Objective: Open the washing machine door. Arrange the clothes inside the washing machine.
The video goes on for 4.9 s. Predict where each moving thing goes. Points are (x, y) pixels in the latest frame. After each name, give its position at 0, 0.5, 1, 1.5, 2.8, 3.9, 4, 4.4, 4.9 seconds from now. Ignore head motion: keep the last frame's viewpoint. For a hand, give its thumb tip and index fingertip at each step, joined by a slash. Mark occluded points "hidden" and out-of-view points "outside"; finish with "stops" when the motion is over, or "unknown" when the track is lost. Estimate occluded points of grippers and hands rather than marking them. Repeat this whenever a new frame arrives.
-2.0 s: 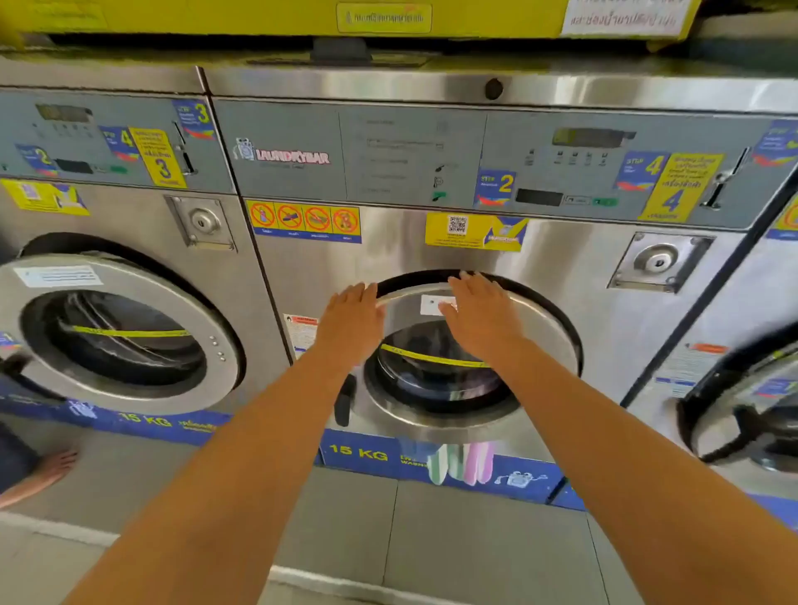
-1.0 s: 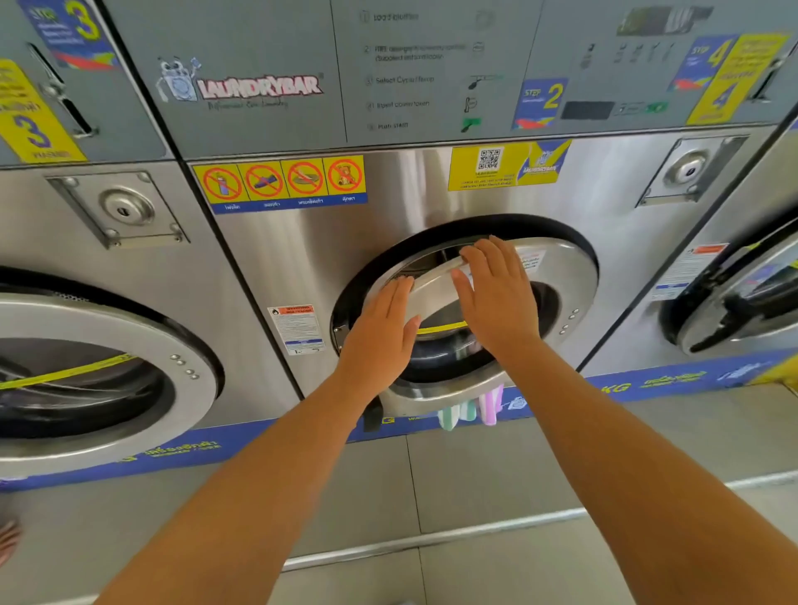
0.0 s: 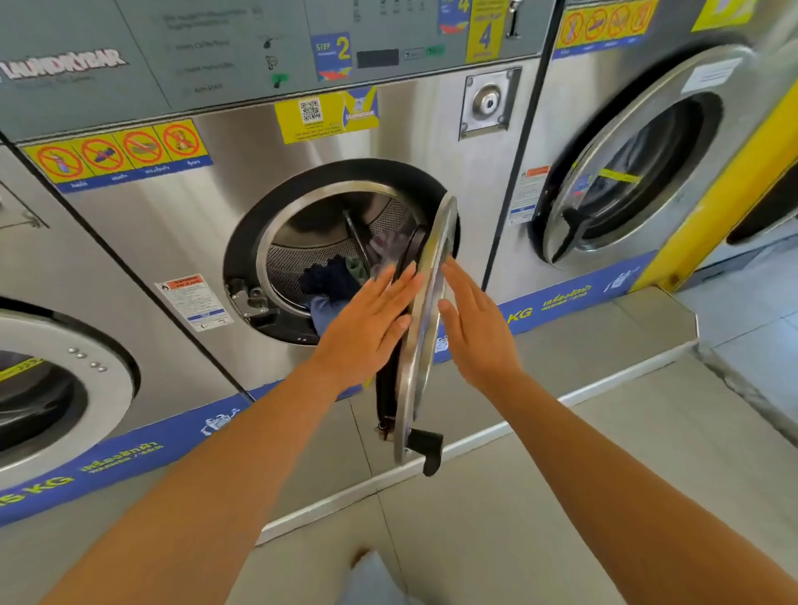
round steel washer door: (418, 331) (494, 334) (531, 300) (557, 278) (555, 334) stops
dark blue garment: (329, 293) (329, 293) (329, 293) (329, 293) (329, 293) (338, 296) (337, 296) (332, 283) (318, 248)
left hand: (408, 315)/(415, 273) (503, 318)/(513, 277) (559, 270)/(579, 237) (575, 241)/(584, 199) (370, 315)/(351, 297) (348, 328)/(337, 311) (342, 330)/(334, 315) (312, 288)/(308, 279) (289, 249)/(286, 236)
right hand: (441, 296)/(446, 261) (528, 345)/(535, 315) (572, 291)/(618, 277) (611, 261)/(665, 244) (409, 312)/(411, 292) (372, 312)/(369, 293) stops

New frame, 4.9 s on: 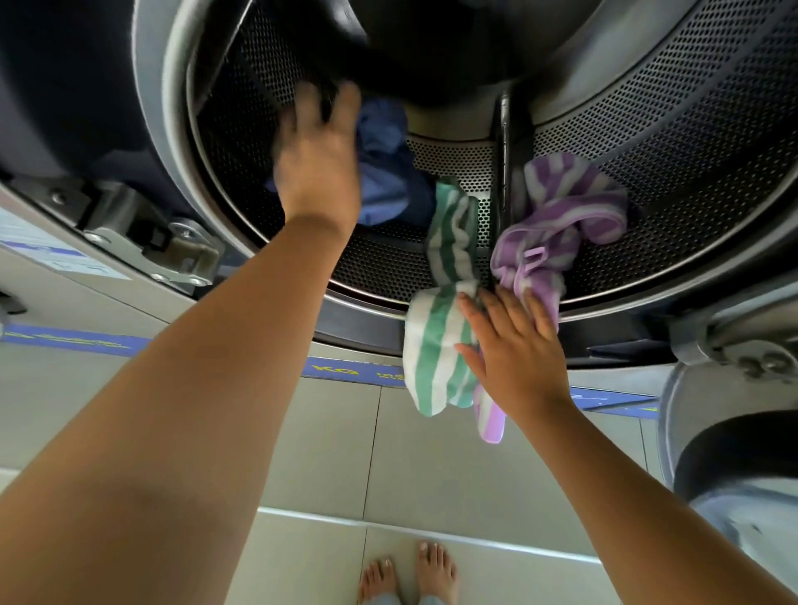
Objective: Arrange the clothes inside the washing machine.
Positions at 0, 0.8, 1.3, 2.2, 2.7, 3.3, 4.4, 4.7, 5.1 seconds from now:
dark blue garment: (374, 168) (401, 223) (401, 223) (401, 223) (401, 223) (381, 231) (373, 224) (381, 227) (392, 234)
green and white striped towel: (443, 306) (458, 298) (424, 300) (428, 304) (446, 203) (421, 232) (443, 225) stops
purple and white striped towel: (536, 256) (537, 262) (528, 272) (549, 225) (557, 208) (559, 225) stops
left hand: (332, 133)/(336, 93) (429, 351)/(449, 304) (378, 273)/(406, 234) (415, 322)/(436, 285) (386, 164)/(384, 97) (383, 236)/(376, 215) (324, 242)/(312, 236) (362, 240)/(378, 194) (382, 251)/(395, 227)
right hand: (464, 334)/(474, 290) (494, 313)/(509, 289) (508, 330)/(503, 305) (491, 274)/(497, 244) (527, 242)/(537, 212) (422, 253)/(440, 202) (452, 258)/(455, 224) (450, 263)/(460, 218) (442, 249)/(426, 191)

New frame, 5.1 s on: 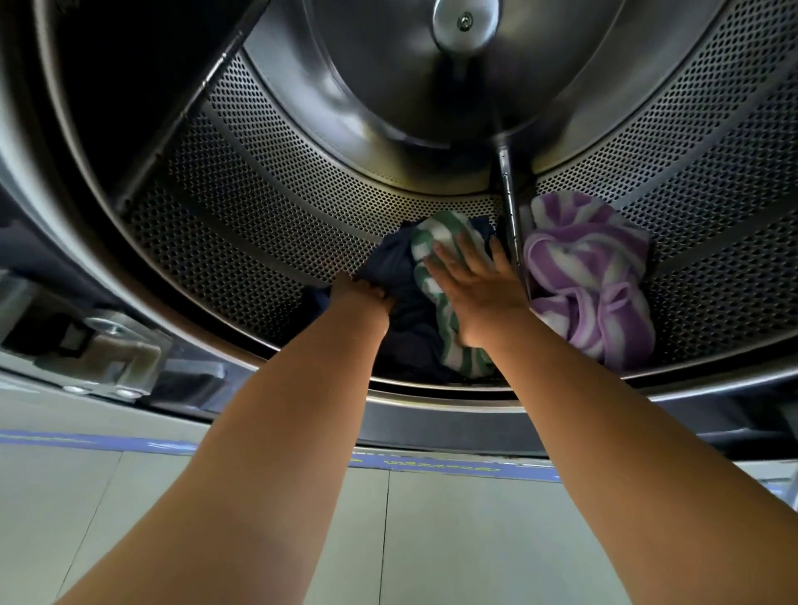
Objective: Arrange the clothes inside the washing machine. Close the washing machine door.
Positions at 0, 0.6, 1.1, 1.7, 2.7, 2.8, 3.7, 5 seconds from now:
dark blue garment: (393, 299) (373, 289) (365, 281) stops
purple and white striped towel: (586, 277) (586, 277) (581, 276) (581, 236) (605, 243) stops
left hand: (382, 318)/(395, 289) (357, 327)/(367, 280) (494, 349)/(495, 288) (465, 348)/(478, 294) (450, 406)/(430, 315) (448, 448)/(423, 340) unknown
right hand: (452, 312)/(428, 248) (442, 319)/(447, 253) (510, 336)/(546, 292) (551, 272)/(550, 244) (566, 416)/(596, 331) (609, 471)/(632, 353) unknown

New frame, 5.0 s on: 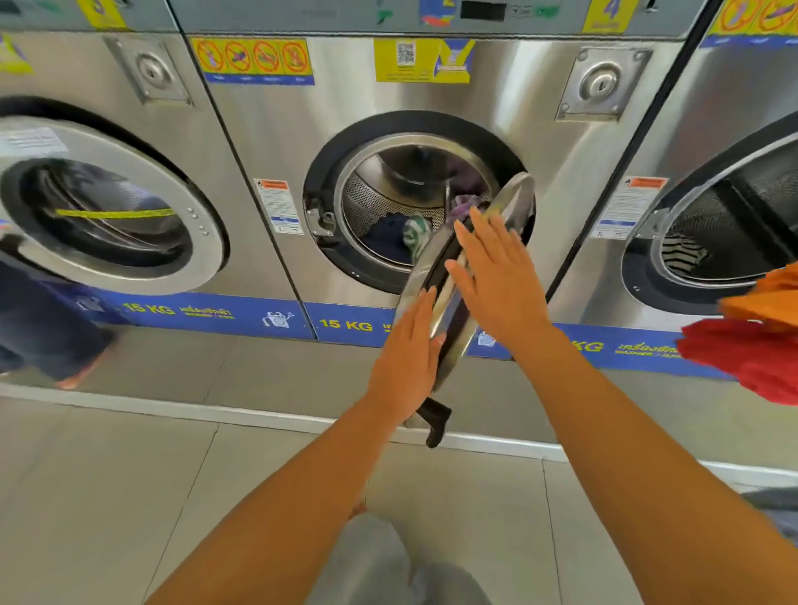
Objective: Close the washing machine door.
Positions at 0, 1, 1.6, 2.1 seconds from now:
round steel washer door: (459, 293) (415, 219) (419, 202) (419, 203)
left hand: (443, 330)/(428, 287) (337, 208)/(315, 171) (346, 184)/(321, 153) (344, 190)/(321, 152)
right hand: (452, 258)/(463, 222) (365, 177)/(372, 136) (365, 156)/(372, 114) (364, 160)/(369, 115)

